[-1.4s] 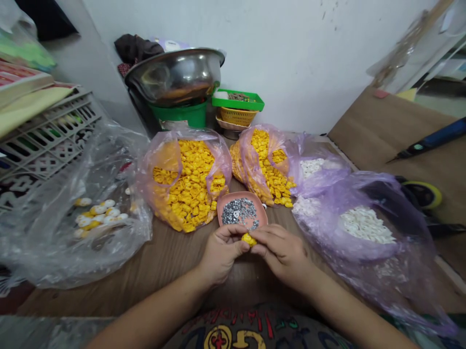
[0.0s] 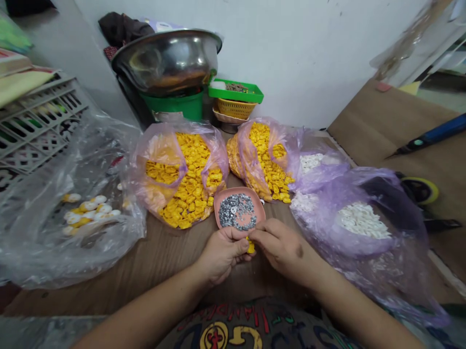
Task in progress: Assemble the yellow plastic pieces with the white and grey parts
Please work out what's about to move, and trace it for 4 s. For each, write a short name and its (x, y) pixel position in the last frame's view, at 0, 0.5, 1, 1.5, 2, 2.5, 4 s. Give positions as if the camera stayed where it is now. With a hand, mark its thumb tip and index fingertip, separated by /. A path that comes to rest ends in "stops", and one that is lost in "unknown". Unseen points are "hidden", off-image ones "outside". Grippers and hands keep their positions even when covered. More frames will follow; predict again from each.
yellow plastic shell piece: (251, 249) (252, 250) (253, 252) (253, 253) (252, 242) (249, 237) (247, 234)
yellow plastic cover piece: (250, 244) (254, 246) (255, 247) (264, 239) (273, 231) (258, 236) (251, 230)
left hand: (253, 241)/(246, 239) (255, 242)/(253, 245) (257, 245)/(255, 246) (258, 244)/(252, 243) (255, 238)/(250, 233) (249, 235)/(245, 231) (250, 233)/(242, 227)
right hand: (257, 239)/(248, 240) (261, 240)/(253, 243) (261, 243)/(254, 248) (259, 243)/(254, 247) (268, 237)/(261, 222) (255, 245)/(253, 233) (257, 235)/(248, 229)

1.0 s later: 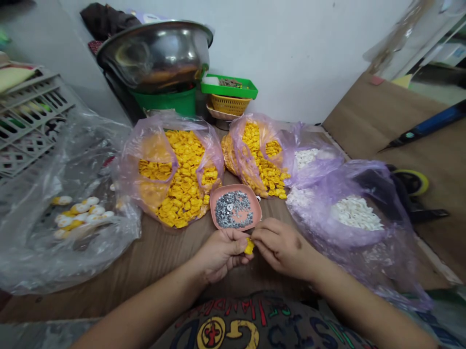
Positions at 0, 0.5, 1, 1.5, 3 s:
yellow plastic shell piece: (249, 249) (249, 250) (248, 239) (245, 234) (242, 231)
yellow plastic cover piece: (250, 244) (260, 235) (268, 227) (253, 233) (246, 227)
left hand: (252, 241)/(251, 243) (253, 241)/(248, 240) (250, 235)/(245, 230) (244, 232)/(240, 228) (245, 231)/(238, 225)
right hand: (256, 240)/(250, 244) (255, 239)/(250, 244) (264, 234)/(256, 219) (250, 242)/(248, 230) (252, 231)/(243, 226)

